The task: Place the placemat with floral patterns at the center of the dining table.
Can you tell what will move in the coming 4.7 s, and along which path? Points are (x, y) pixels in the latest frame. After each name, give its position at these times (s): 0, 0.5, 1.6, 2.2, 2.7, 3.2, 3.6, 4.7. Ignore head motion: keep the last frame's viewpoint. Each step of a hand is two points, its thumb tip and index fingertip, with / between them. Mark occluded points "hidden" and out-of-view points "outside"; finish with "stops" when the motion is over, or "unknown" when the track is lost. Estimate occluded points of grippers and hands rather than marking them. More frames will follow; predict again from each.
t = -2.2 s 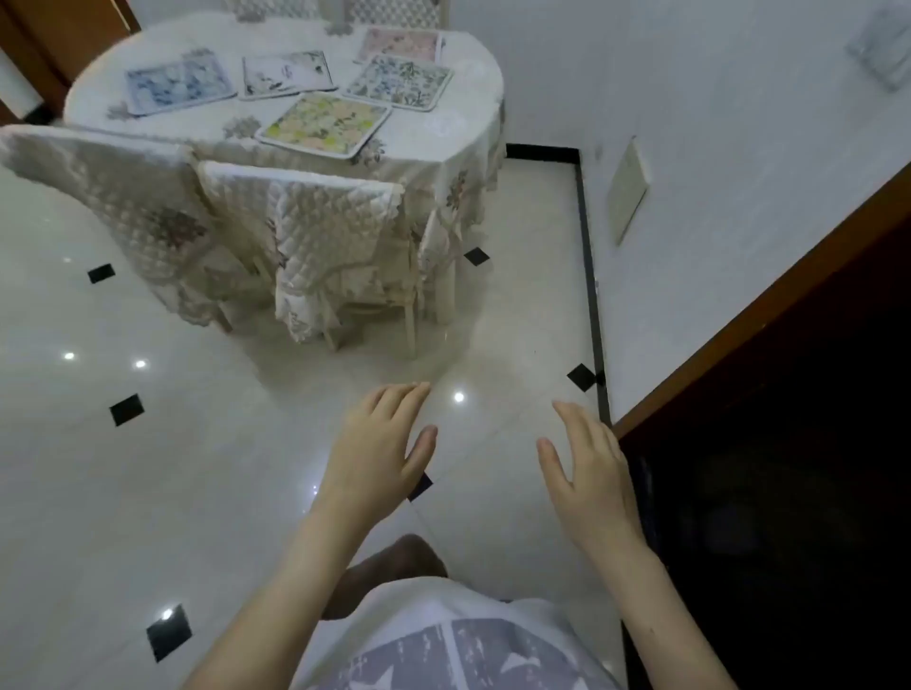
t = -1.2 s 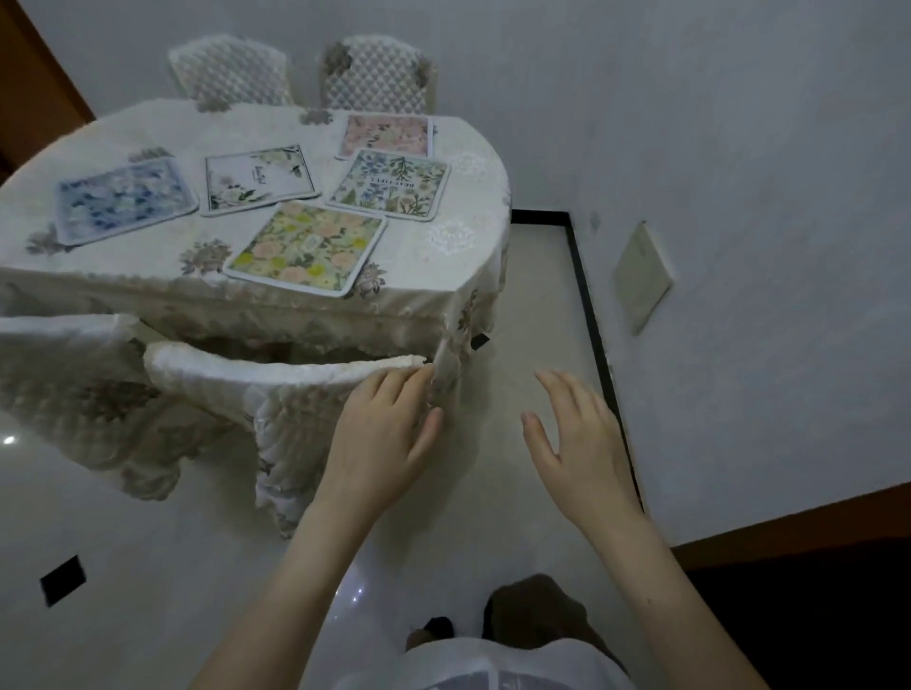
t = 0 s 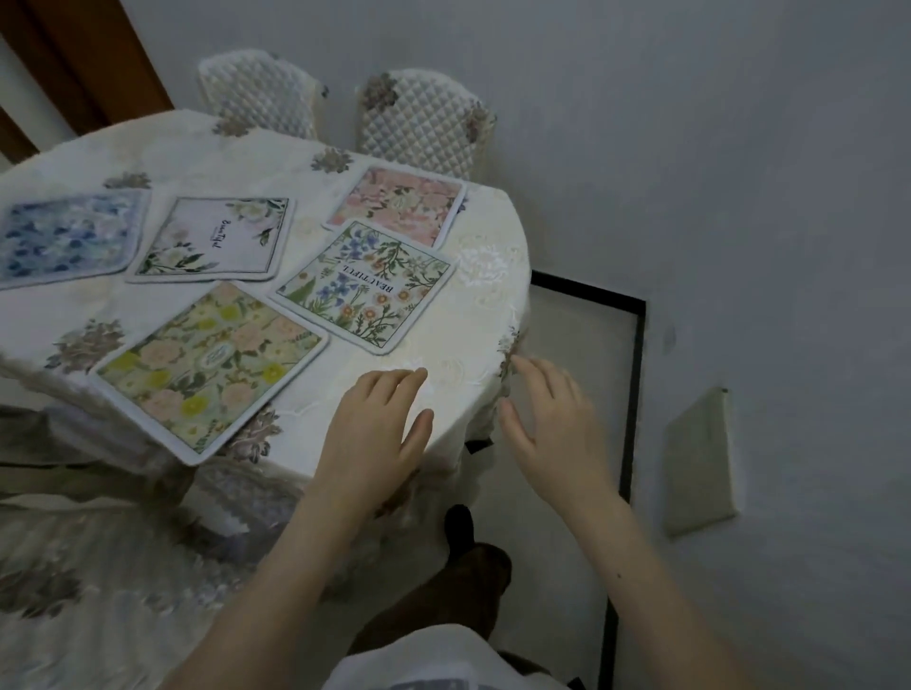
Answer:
wildflower placemat with BEAUTIFUL in capitals: (364, 283) (364, 283) (369, 276) (371, 293) (399, 301) (414, 296) (419, 297) (419, 306)
left hand: (426, 410)/(420, 374) (417, 260)/(406, 243) (360, 283)/(323, 287) (377, 337)/(361, 340) (404, 349)/(391, 351) (384, 338)/(372, 339) (395, 337)/(369, 330) (421, 334)/(411, 349)
right hand: (504, 400)/(514, 360) (479, 246)/(480, 221) (400, 229)/(391, 200) (427, 246)/(430, 240) (458, 256)/(458, 255) (478, 274)/(482, 273) (478, 287)/(493, 288) (413, 248)/(411, 240)

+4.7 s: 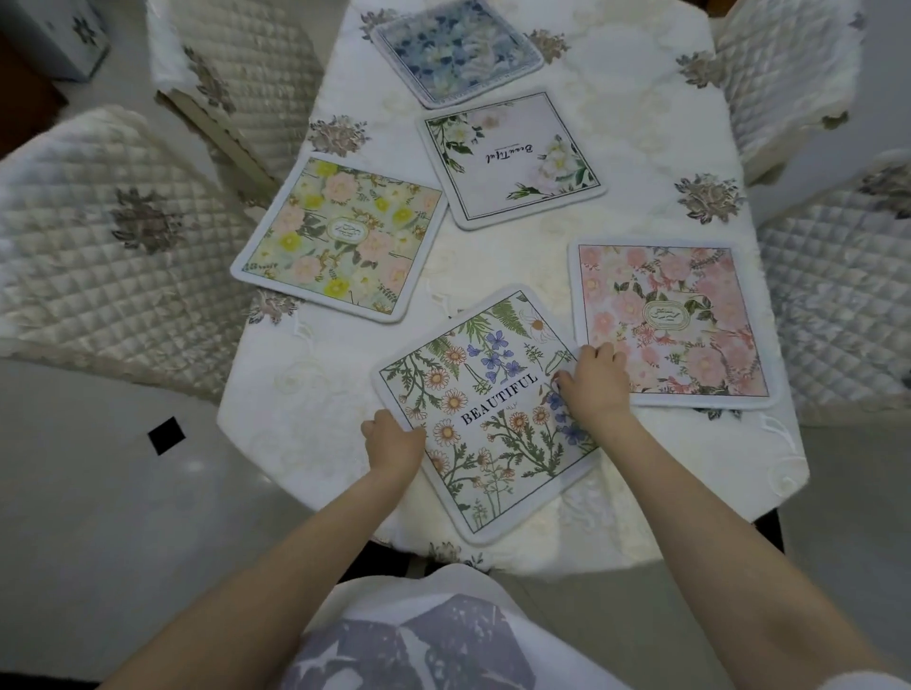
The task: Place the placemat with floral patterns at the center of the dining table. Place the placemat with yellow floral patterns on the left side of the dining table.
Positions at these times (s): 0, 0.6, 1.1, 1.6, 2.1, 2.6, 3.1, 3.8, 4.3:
wildflower placemat with BEAUTIFUL in capitals: (494, 408) (472, 446) (498, 464) (498, 464) (503, 463) stops
yellow floral placemat: (344, 233) (344, 233) (344, 233) (344, 233) (344, 233) (344, 233) (343, 233) (348, 243) (347, 265)
left hand: (415, 430)/(398, 423) (391, 441)/(385, 411) (414, 457)/(408, 426) (423, 457)/(430, 409) (453, 477)/(461, 424) (381, 363)/(380, 319) (271, 256)/(261, 225) (268, 273)/(245, 246) (271, 309)/(249, 285)
right hand: (565, 369)/(586, 360) (550, 448)/(584, 452) (577, 478)/(609, 484) (568, 478)/(588, 445) (531, 475)/(543, 440) (448, 365)/(457, 335) (366, 281)/(388, 260) (368, 290)/(393, 268) (382, 313)/(398, 292)

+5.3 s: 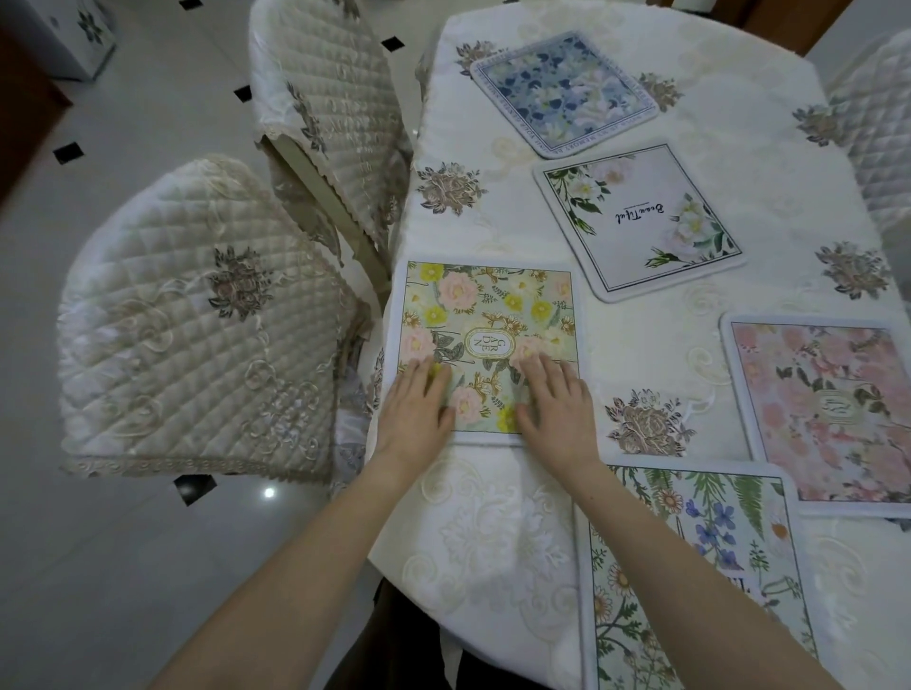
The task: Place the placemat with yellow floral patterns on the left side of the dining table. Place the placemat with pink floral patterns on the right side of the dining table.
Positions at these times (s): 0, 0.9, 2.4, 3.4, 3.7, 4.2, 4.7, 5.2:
pink floral placemat: (834, 410) (834, 410) (837, 409) (835, 374) (826, 374) (825, 381) (840, 382) (838, 378)
left hand: (448, 401)/(444, 361) (645, 499)/(649, 442) (867, 523)/(852, 455) (868, 470)/(860, 420) (833, 416)/(795, 376) (825, 425)/(791, 381) (899, 481)/(871, 413) (889, 474)/(865, 410)
right hand: (521, 404)/(526, 362) (714, 550)/(742, 505) outside (893, 472)/(873, 426) outside outside (895, 473)/(883, 416) (895, 474)/(880, 414)

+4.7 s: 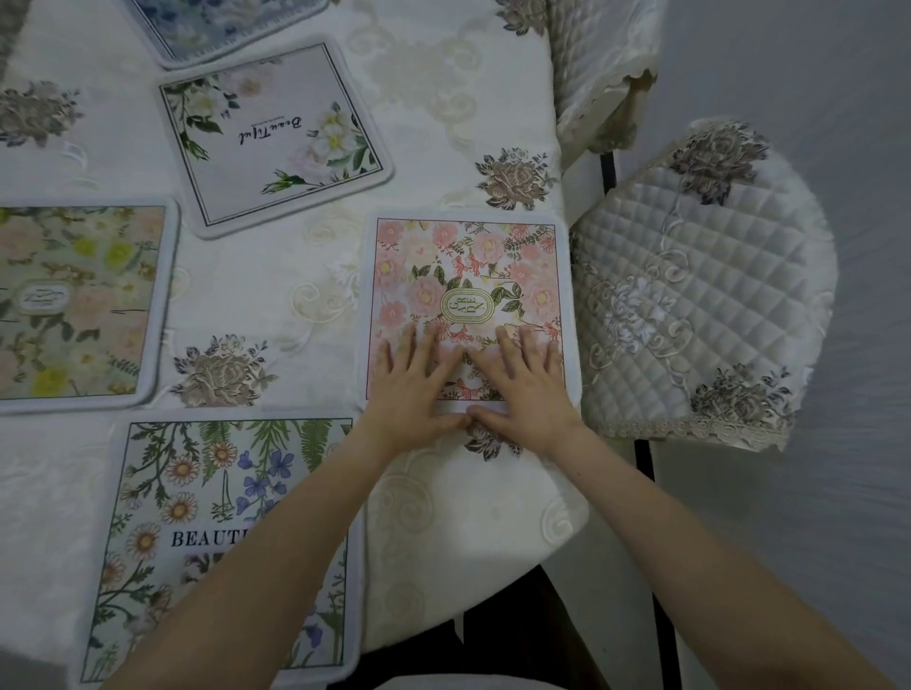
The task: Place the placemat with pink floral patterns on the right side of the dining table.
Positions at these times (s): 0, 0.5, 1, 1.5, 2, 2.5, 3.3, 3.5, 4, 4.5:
left hand: (473, 412)/(462, 340) (467, 404)/(458, 338) (450, 332)/(427, 295) (379, 509)/(336, 451) outside/(79, 618) outside outside/(729, 683) outside/(820, 625) (862, 376)/(818, 321) (796, 234)/(735, 210)
right hand: (469, 404)/(472, 343) (470, 404)/(471, 341) (518, 315)/(518, 272) (454, 453)/(436, 395) (253, 586)/(239, 513) outside/(89, 624) outside/(860, 674) outside outside (803, 201)/(768, 164)

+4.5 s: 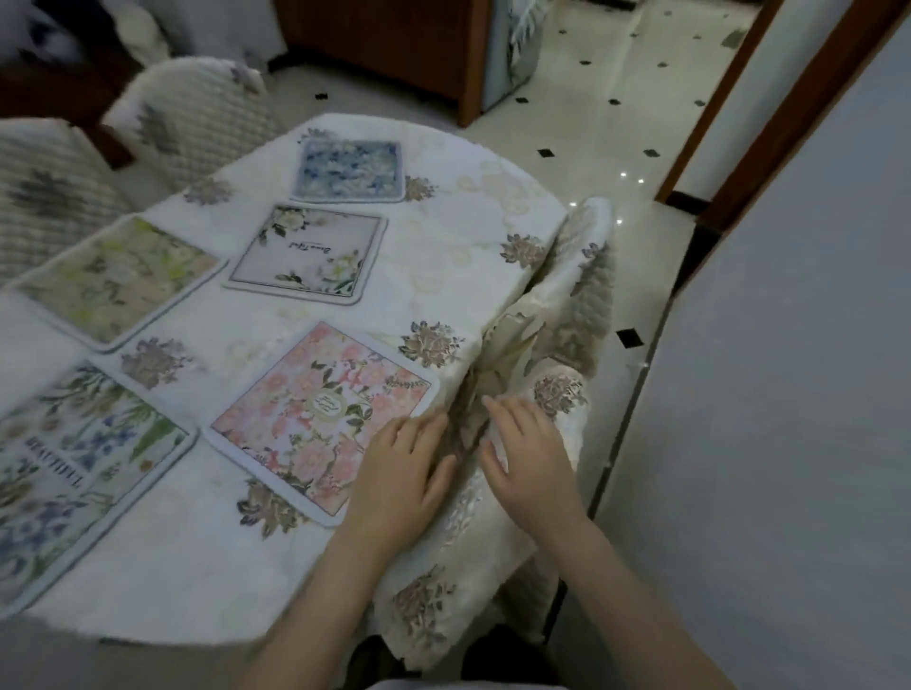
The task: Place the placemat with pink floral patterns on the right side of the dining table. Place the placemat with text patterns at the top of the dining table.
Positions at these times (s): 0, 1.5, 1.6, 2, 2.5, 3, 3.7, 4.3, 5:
white placemat with cursive text and corner flowers: (309, 252) (309, 252) (309, 252) (309, 252) (309, 252) (309, 252) (315, 250) (315, 265) (377, 266)
left hand: (451, 452)/(443, 417) (474, 305)/(440, 307) (474, 298)/(441, 302) (471, 281)/(439, 279) (465, 248)/(437, 245) (442, 212)/(415, 214) (323, 246)/(289, 248) (324, 270)/(298, 280) (387, 281)/(358, 285)
right hand: (487, 437)/(489, 400) (488, 290)/(464, 274) (489, 288)/(467, 273) (489, 270)/(467, 254) (473, 222)/(452, 214) (453, 192)/(432, 184) (350, 201)/(339, 192) (347, 226)/(336, 207) (415, 244)/(406, 225)

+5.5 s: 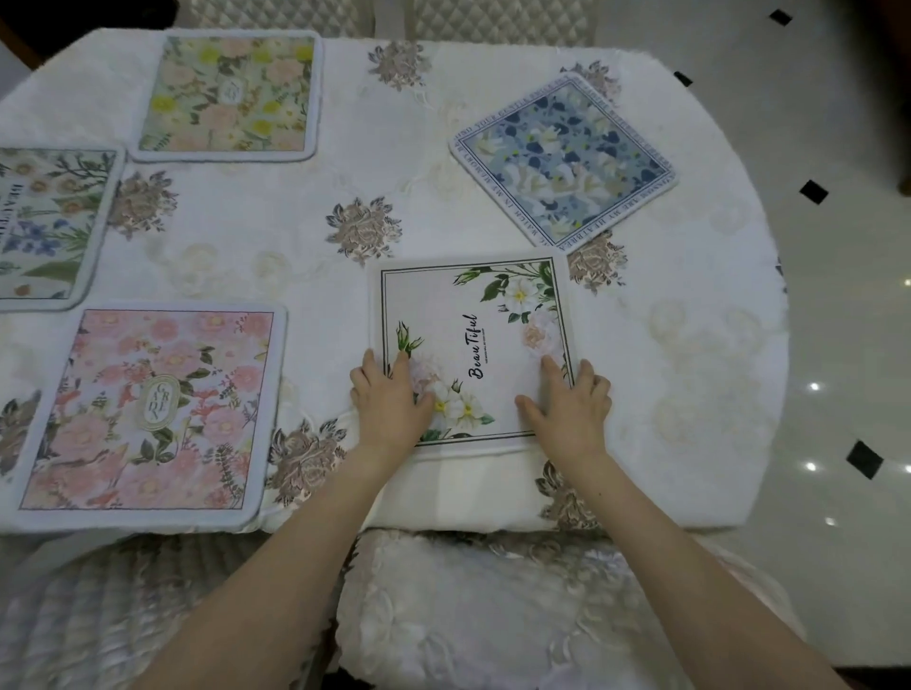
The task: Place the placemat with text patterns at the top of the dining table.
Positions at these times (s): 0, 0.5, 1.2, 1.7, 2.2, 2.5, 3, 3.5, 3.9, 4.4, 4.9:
white placemat with cursive text and corner flowers: (475, 351) (510, 381) (518, 395) stops
left hand: (428, 391)/(399, 353) (461, 426)/(435, 379) (478, 443)/(464, 397) (499, 424)/(489, 388) (582, 478)/(584, 414) (641, 530)/(636, 464) outside/(904, 501) outside outside outside/(909, 163) outside/(873, 70)
right hand: (524, 394)/(551, 357) (560, 434)/(590, 396) (570, 451)/(579, 406) (590, 434)/(595, 396) (749, 542)/(775, 494) (783, 581)/(809, 538) outside outside outside outside outside/(897, 26)

